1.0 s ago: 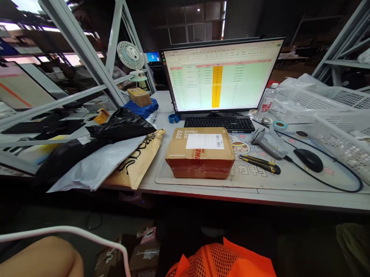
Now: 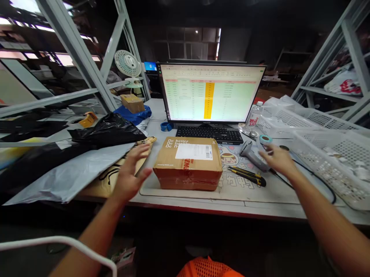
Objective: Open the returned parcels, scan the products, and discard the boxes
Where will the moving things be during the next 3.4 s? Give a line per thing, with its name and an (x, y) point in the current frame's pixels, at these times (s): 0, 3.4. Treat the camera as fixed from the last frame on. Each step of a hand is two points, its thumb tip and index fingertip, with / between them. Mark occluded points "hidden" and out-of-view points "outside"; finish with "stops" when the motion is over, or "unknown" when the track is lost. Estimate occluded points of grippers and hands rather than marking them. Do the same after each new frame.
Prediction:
right hand: (258, 151)/(262, 148) (269, 177)/(274, 170)

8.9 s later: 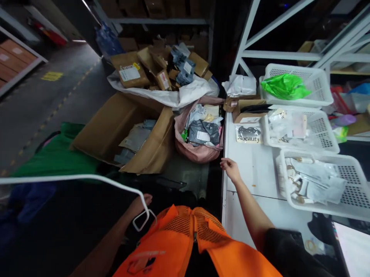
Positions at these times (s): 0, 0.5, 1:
pink woven sack of packages: (199, 131) (199, 121) (198, 113)
left hand: (154, 197)/(154, 199) (185, 146)/(185, 141) (173, 146)/(172, 149)

